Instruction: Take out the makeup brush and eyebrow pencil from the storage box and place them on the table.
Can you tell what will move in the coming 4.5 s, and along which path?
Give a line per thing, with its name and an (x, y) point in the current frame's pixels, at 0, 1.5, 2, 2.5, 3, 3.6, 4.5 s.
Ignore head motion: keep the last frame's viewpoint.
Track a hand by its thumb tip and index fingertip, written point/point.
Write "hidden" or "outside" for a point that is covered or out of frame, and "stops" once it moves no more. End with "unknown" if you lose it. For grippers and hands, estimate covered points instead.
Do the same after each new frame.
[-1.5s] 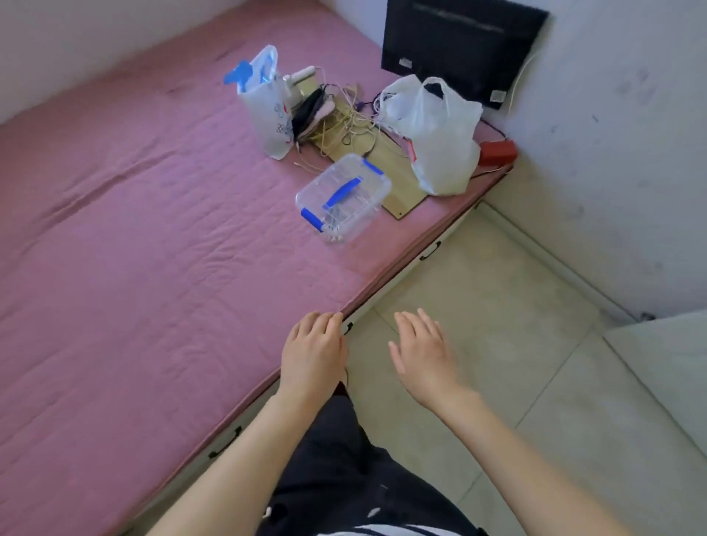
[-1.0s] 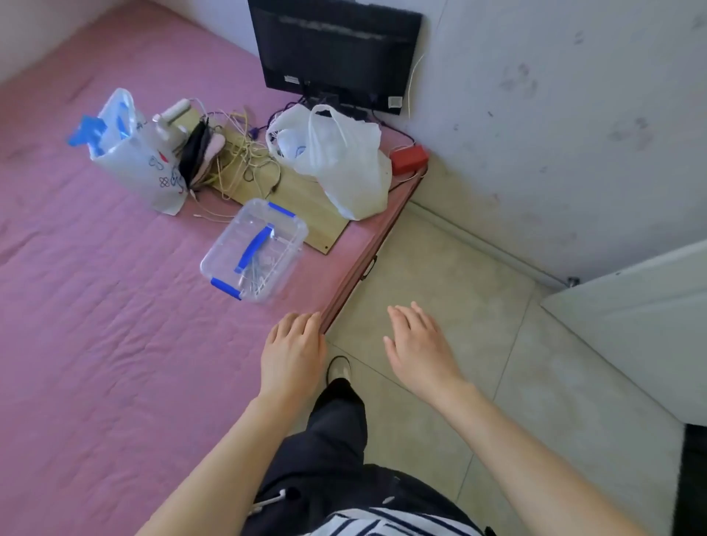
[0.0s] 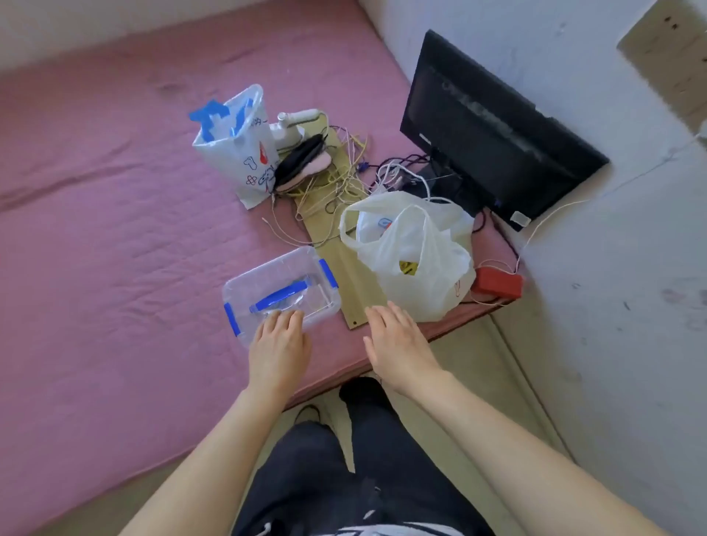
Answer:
clear box lid with blue handle: (281, 294) (281, 294) (281, 294) (281, 294) (281, 294) (281, 294) (268, 267)
left hand: (299, 336)/(297, 322) (248, 303)/(231, 292) (231, 307)/(227, 310) (227, 305)/(229, 310) (219, 313)/(234, 318) (272, 307)/(263, 290) (261, 277)/(257, 268)
right hand: (367, 333)/(369, 304) (298, 266)/(302, 244) (318, 266)/(324, 253) (323, 263)/(325, 263) (334, 262)/(336, 276) (303, 292)/(295, 272) (285, 266)/(284, 258)

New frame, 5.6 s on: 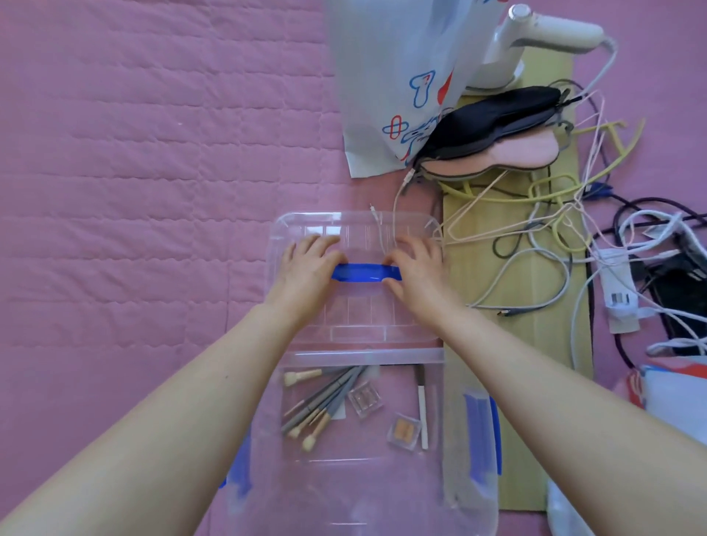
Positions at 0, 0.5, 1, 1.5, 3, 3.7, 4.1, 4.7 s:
white eyebrow pencil with brown cap: (422, 407) (422, 407) (422, 407) (422, 407) (422, 407) (422, 378) (380, 416) (391, 434)
slim grey eyebrow pencil: (320, 399) (320, 399) (320, 399) (320, 399) (320, 399) (357, 389) (348, 391) (355, 401)
left hand: (331, 271)/(343, 256) (329, 282)/(345, 254) (315, 359)/(327, 326) (333, 466)/(340, 443) (329, 423)/(321, 415) (325, 393)/(324, 386) (331, 392)/(332, 393) (383, 377)/(376, 366)
right hand: (387, 280)/(388, 265) (393, 278)/(392, 248) (418, 356)/(408, 306) (409, 452)/(408, 419) (402, 439)/(408, 414) (417, 405)/(426, 369) (401, 404)/(399, 384) (416, 409)/(416, 392)

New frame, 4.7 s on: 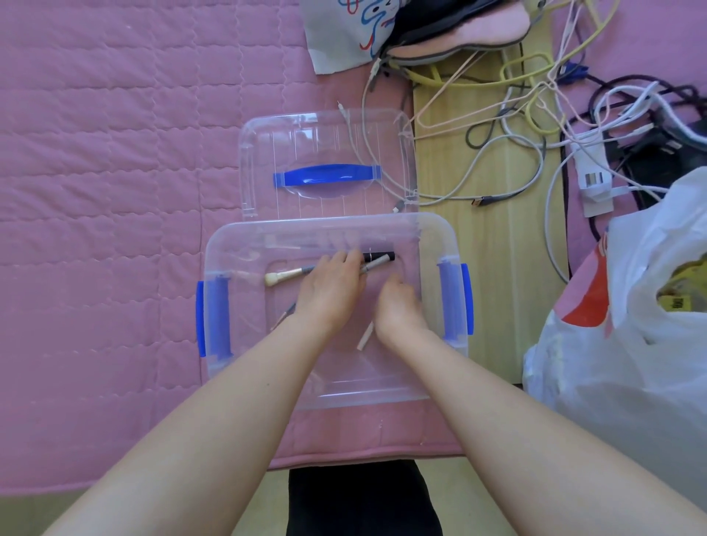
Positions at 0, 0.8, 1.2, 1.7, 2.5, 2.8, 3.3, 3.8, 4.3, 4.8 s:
white eyebrow pencil with brown cap: (372, 326) (377, 312) (374, 381) hidden hidden hidden hidden hidden hidden hidden
slim grey eyebrow pencil: (331, 287) (340, 290) (244, 327) hidden hidden hidden hidden hidden hidden hidden
short black cosmetic tube: (378, 256) (351, 272) (294, 281) hidden hidden hidden hidden hidden hidden hidden
left hand: (359, 267)/(353, 260) (344, 284)/(338, 281) (299, 301)/(302, 287) unknown
right hand: (396, 301)/(396, 289) (371, 301)/(390, 280) (370, 306)/(358, 290) unknown

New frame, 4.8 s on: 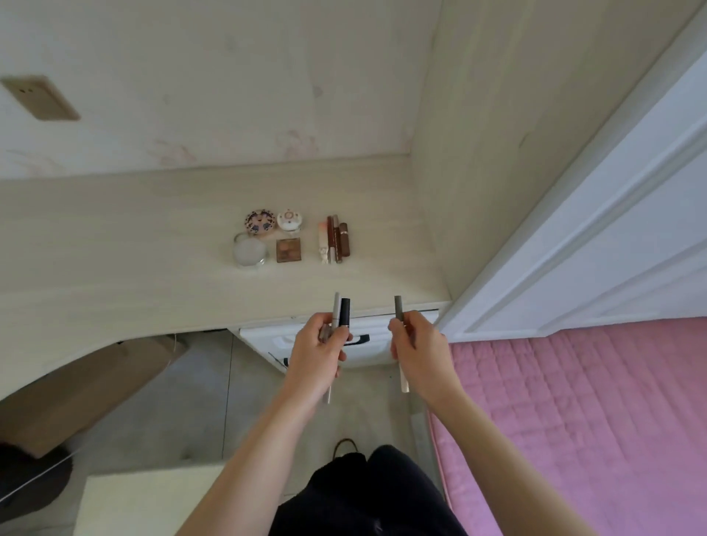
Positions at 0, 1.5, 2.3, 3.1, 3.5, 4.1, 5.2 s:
white eyebrow pencil with brown cap: (401, 343) (392, 244) (380, 239) stops
slim grey eyebrow pencil: (333, 345) (375, 250) (354, 243) stops
short black cosmetic tube: (345, 313) (380, 235) (368, 233) stops
clear square case of pink eyeshadow: (326, 333) hidden (366, 238) hidden hidden (375, 261) (369, 259)
left hand: (343, 327)/(345, 323) (372, 235)/(369, 237) (380, 238)/(361, 221) (379, 274)/(385, 254) (379, 268)/(381, 250) (376, 264)/(377, 245) (345, 296)/(353, 268)
right hand: (397, 322)/(398, 340) (388, 234)/(390, 239) (398, 233)/(402, 226) (401, 248)/(399, 242) (399, 243)/(396, 237) (403, 235)/(402, 228) (388, 301)/(413, 284)

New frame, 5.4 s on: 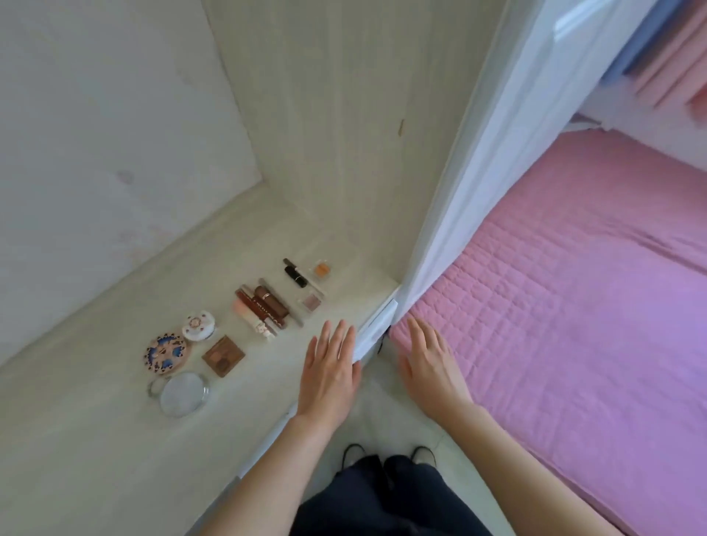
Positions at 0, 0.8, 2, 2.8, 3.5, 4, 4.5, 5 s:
left hand: (357, 357)/(349, 323) (604, 467)/(615, 429) outside outside outside outside outside outside
right hand: (403, 349)/(411, 317) (650, 513)/(687, 494) outside outside outside outside outside outside

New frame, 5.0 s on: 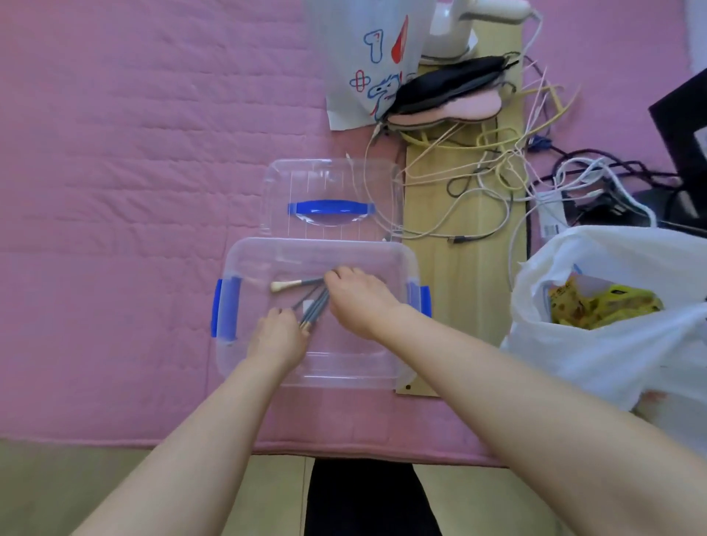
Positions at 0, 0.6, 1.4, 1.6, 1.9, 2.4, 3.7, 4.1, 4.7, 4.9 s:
bunch of slim grey makeup brushes: (314, 311) (313, 320) (308, 319) (308, 307) (306, 305) (317, 327) (298, 330) (252, 392) outside hidden
grey makeup brushes with wide cream tip: (304, 282) (319, 291) (335, 341) (332, 329) (333, 318) (342, 307) (338, 284) (356, 308) outside hidden
left hand: (308, 322)/(288, 321) (296, 319)/(292, 308) (296, 322)/(294, 319) (295, 311)/(295, 310) (295, 310)/(297, 303) (317, 337)/(308, 333) (296, 330)/(287, 348) (252, 412)/(280, 413) unknown
right hand: (339, 294)/(334, 279) (338, 290)/(331, 285) (350, 333)/(342, 331) (349, 322)/(340, 317) (346, 309)/(340, 300) (352, 304)/(351, 297) (348, 291)/(346, 291) (360, 329)/(369, 346) unknown

